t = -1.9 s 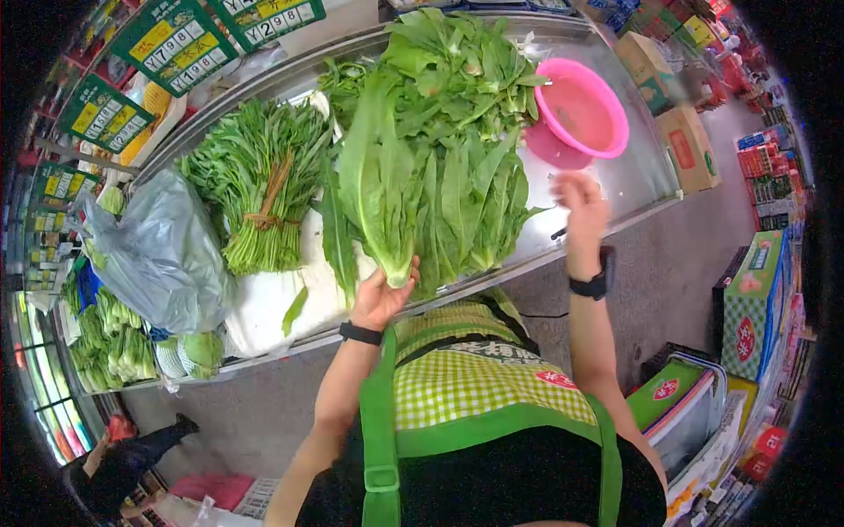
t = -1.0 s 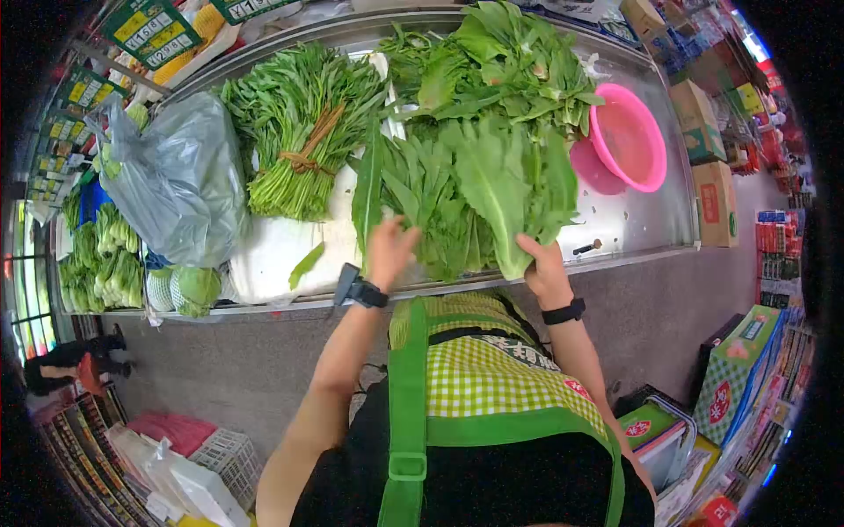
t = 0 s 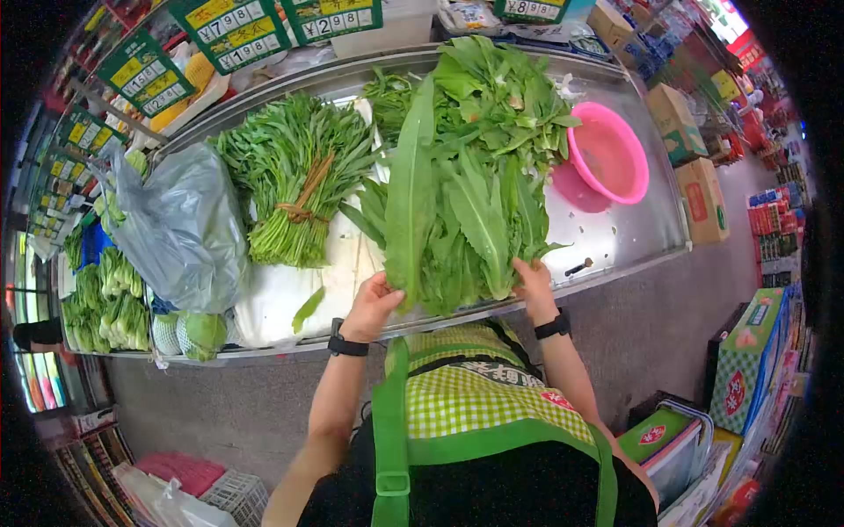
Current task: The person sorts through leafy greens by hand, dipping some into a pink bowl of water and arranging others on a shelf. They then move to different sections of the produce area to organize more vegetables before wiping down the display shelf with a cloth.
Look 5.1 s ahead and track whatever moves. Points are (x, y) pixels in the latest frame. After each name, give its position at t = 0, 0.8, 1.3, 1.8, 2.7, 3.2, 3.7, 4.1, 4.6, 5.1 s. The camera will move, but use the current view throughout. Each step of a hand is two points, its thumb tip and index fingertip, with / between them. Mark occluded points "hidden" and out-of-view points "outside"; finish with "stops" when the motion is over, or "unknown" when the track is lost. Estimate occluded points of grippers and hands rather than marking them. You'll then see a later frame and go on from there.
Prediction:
long loose lettuce leaf: (410, 191) (396, 228) (397, 215) (388, 222) (470, 296) (408, 265) (562, 278) outside outside hidden
left hand: (403, 293)/(406, 274) (410, 262)/(412, 245) (422, 246)/(424, 238) (399, 230)/(404, 220) (410, 344)/(417, 331) (426, 336)/(419, 316) (519, 332)/(526, 319) (488, 310)/(494, 313) (544, 396)/(535, 400) (502, 379)/(502, 381)
right hand: (514, 261)/(526, 257) (523, 248)/(519, 242) (458, 293)/(464, 295) (467, 341)/(472, 336) (571, 217)/(564, 216) (527, 164)/(529, 149) (523, 362)/(521, 355) outside outside outside

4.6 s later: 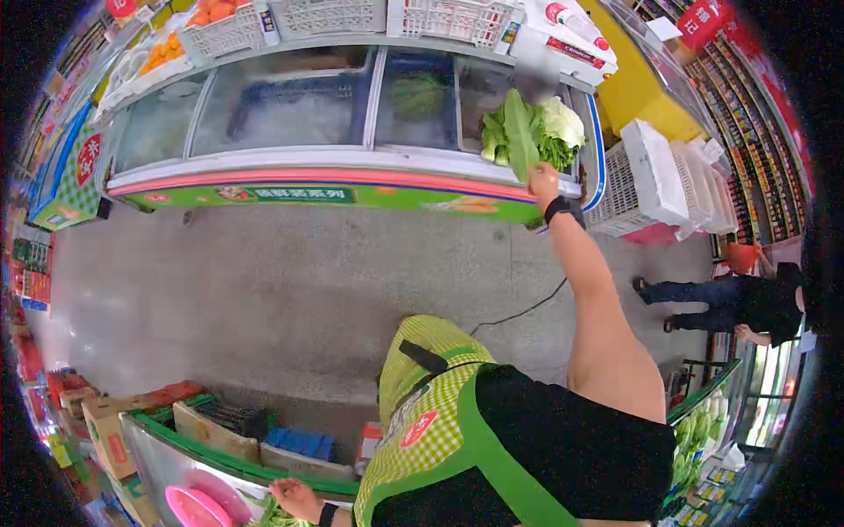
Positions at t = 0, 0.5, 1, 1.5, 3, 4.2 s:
left hand: (271, 487)/(279, 487) (309, 506)/(308, 500) outside (350, 520)/(355, 520) outside outside
right hand: (530, 167)/(531, 166) (449, 198)/(447, 200) (294, 371)/(294, 372) outside/(279, 522) outside outside

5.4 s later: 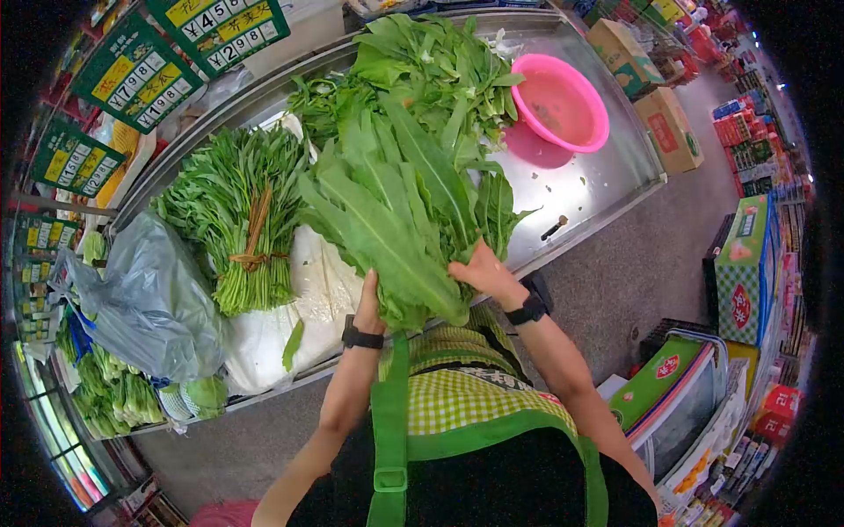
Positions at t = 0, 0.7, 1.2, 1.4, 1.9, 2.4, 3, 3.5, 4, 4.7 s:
bunch of long-leaf lettuce: (393, 221) (601, 207) (663, 150) (669, 111) (591, 101) (597, 102) (606, 86) (567, 94) (567, 90) (612, 98)
left hand: (372, 264)/(395, 257) (571, 257)/(566, 239) (664, 184)/(646, 164) (672, 139)/(655, 126) (590, 111)/(588, 112) (591, 106)/(600, 105) (602, 102)/(614, 91) (576, 125)/(586, 113) (603, 120)/(589, 106) (609, 115)/(614, 109)
right hand: (443, 268)/(464, 228) (620, 287)/(631, 233) (675, 207)/(673, 180) (688, 160)/(684, 140) (618, 111)/(603, 102) (614, 94)/(603, 102) (600, 85)/(601, 66) (551, 113)/(555, 90) (546, 108)/(549, 88) (624, 90)/(606, 74)

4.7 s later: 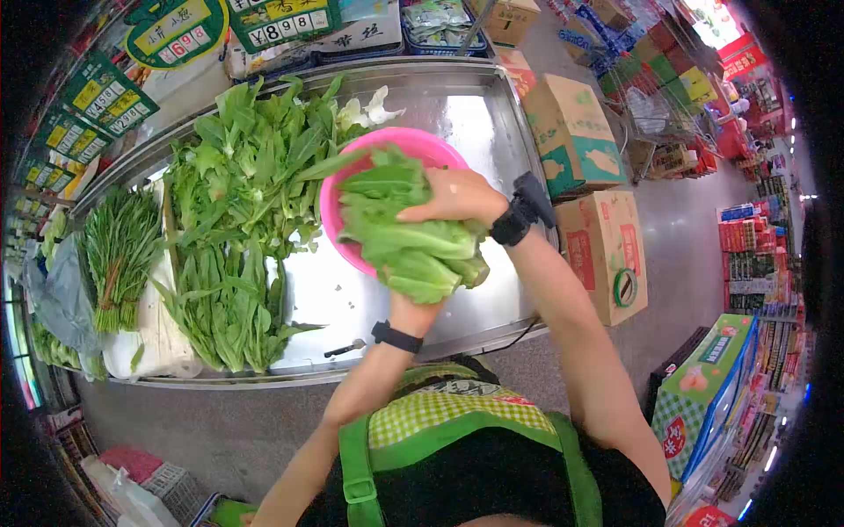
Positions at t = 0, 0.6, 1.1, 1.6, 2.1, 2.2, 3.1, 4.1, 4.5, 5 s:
bunch of long-leaf lettuce: (406, 227) (462, 246) (420, 148) (370, 154) (380, 166) (381, 154) (423, 229) (390, 239) (369, 243) (288, 310)
left hand: (396, 253)/(421, 239) (440, 243)/(475, 251) (412, 184)/(414, 175) (397, 229)/(379, 199) (395, 232)/(378, 207) (396, 218)/(378, 192) (401, 241)/(444, 233) (357, 253)/(413, 245) (356, 265)/(406, 258) (275, 328)/(318, 308)
right hand: (406, 222)/(419, 181) (491, 225)/(488, 245) (493, 169)/(465, 163) (433, 208)/(418, 174) (429, 210)/(417, 181) (427, 202)/(415, 170) (443, 196)/(452, 202) (413, 206)/(441, 197) (407, 214)/(437, 203) (289, 279)/(307, 261)

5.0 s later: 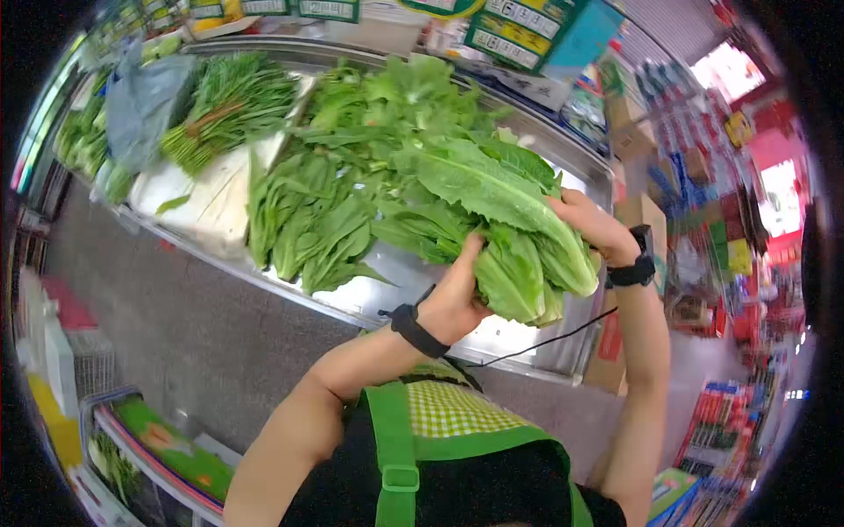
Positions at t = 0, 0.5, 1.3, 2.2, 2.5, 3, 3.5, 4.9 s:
bunch of long-leaf lettuce: (494, 224) (432, 239) (339, 184) (387, 205) (376, 208) (408, 219) (377, 197) (68, 289)
left hand: (478, 230)/(511, 237) (423, 252)/(464, 257) (338, 204)/(379, 216) (383, 210)/(422, 227) (377, 217)/(417, 230) (388, 221)/(432, 236) (401, 224)/(442, 240) (72, 309)/(82, 296)
right hand: (538, 199)/(527, 202) (479, 228)/(474, 219) (390, 177)/(402, 179) (432, 182)/(431, 190) (438, 197)/(440, 203) (448, 203)/(445, 200) (450, 197)/(445, 196) (64, 286)/(72, 269)

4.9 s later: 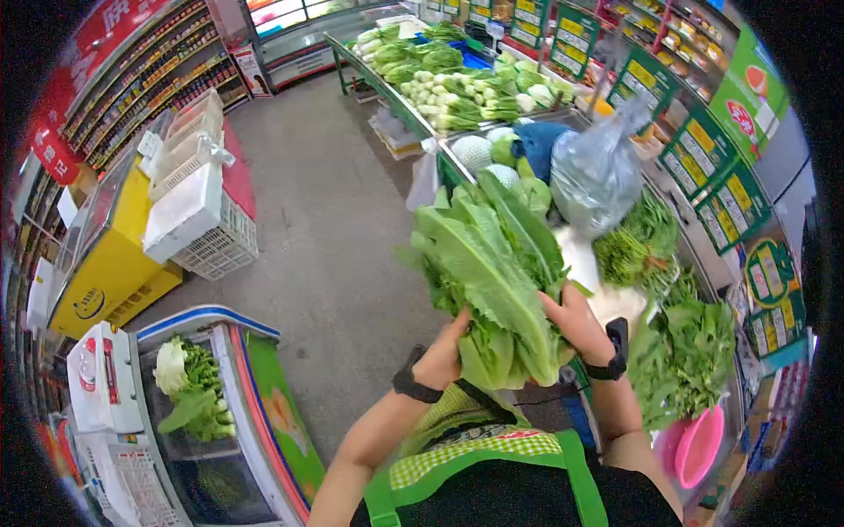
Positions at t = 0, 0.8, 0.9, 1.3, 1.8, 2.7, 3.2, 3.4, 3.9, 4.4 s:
bunch of long-leaf lettuce: (491, 279) (254, 135) (258, 120) (272, 80) (268, 58) (340, 1) (369, 29) (370, 39) (367, 28) (366, 31)
left hand: (471, 306)/(498, 308) (241, 158)/(254, 155) (245, 140)/(259, 139) (258, 90)/(269, 91) (257, 69)/(265, 71) (331, 5)/(338, 7) (359, 30)/(364, 36) stops
right hand: (539, 296)/(547, 283) (266, 124)/(281, 123) (269, 110)/(284, 109) (281, 75)/(296, 79) (276, 52)/(287, 55) (337, 4)/(347, 4) (362, 32)/(368, 34) (365, 41)/(372, 46) (346, 29)/(349, 27) (339, 35)/(339, 33)

